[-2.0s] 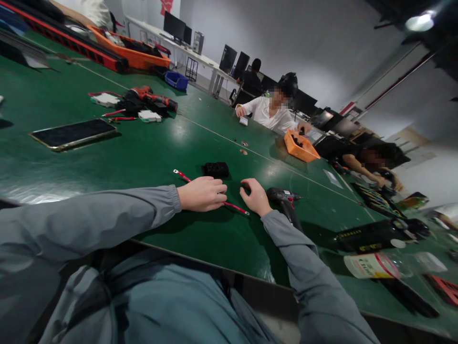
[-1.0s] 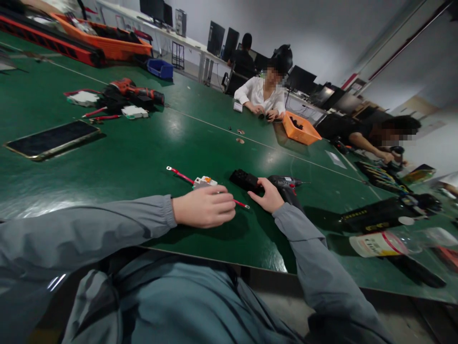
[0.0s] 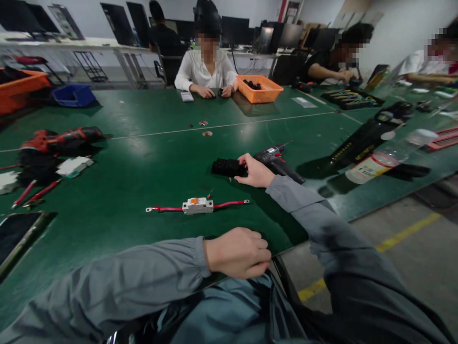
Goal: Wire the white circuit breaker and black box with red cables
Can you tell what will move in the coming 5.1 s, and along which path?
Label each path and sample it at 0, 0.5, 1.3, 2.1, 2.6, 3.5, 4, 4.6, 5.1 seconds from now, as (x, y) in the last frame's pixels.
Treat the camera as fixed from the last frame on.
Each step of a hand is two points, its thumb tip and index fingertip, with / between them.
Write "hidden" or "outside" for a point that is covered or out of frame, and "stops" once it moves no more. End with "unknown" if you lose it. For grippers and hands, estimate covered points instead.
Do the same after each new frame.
black plastic box: (230, 168) (231, 172) (241, 175) (242, 171) stops
right hand: (237, 178)/(239, 163) (239, 180)/(236, 164) (244, 184)/(237, 166) (246, 183)/(233, 163) (246, 176)/(231, 166) (238, 175)/(232, 170) (208, 202)/(196, 201) (232, 185)/(227, 186) (259, 162)/(254, 166)

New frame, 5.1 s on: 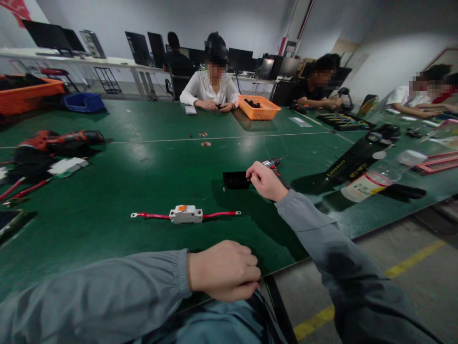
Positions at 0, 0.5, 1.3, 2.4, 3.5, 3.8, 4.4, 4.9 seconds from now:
right hand: (252, 173)/(247, 177) (244, 177)/(241, 172) (247, 172)/(240, 169) (249, 174)/(241, 173) (247, 176)/(241, 177) stops

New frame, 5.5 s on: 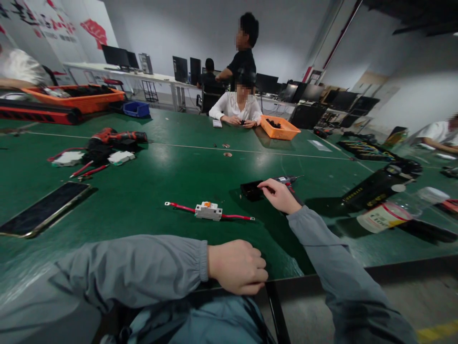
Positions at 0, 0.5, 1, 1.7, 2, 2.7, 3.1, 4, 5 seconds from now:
white circuit breaker with red cables: (208, 211) (207, 209) (207, 210) (201, 204) stops
left hand: (263, 289)/(255, 279) (233, 220)/(234, 215) (227, 214)/(225, 213) (221, 204)/(219, 206) stops
right hand: (264, 188)/(259, 188) (264, 189)/(258, 188) (264, 189)/(258, 188) (263, 190)/(257, 190) (263, 190)/(257, 190) (262, 189)/(257, 188) (260, 190)/(254, 189) (262, 189)/(258, 190) (258, 198)/(254, 193)

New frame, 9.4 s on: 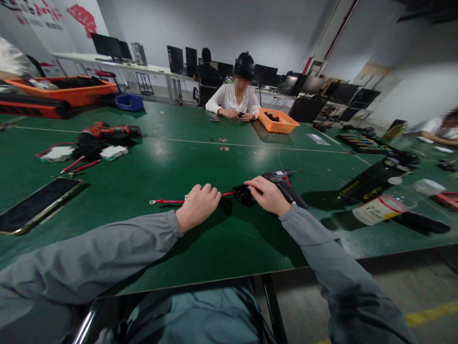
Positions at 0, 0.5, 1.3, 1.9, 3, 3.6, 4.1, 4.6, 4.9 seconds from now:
right hand: (251, 188)/(244, 185) (250, 189)/(244, 186) (249, 190)/(246, 187) (248, 194)/(243, 192) (245, 194)/(244, 194) (252, 189)/(247, 188) (247, 202)/(243, 194) (245, 206)/(242, 197) (245, 206)/(242, 196)

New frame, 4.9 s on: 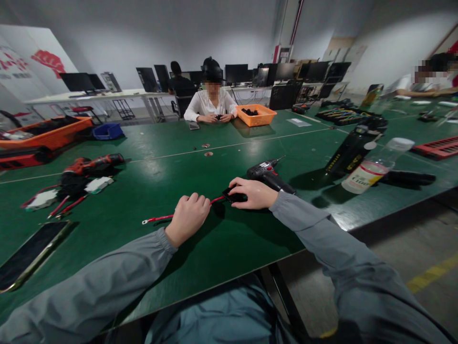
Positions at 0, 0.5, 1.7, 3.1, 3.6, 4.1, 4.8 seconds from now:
black cordless drill: (266, 176) (266, 176) (266, 176) (277, 153) (277, 162) (263, 176) (254, 176)
right hand: (234, 205)/(230, 197) (233, 205)/(230, 196) (233, 204)/(228, 193) (270, 155)/(269, 157) (272, 150)/(260, 166) (256, 167)/(247, 182) (247, 170)/(241, 183)

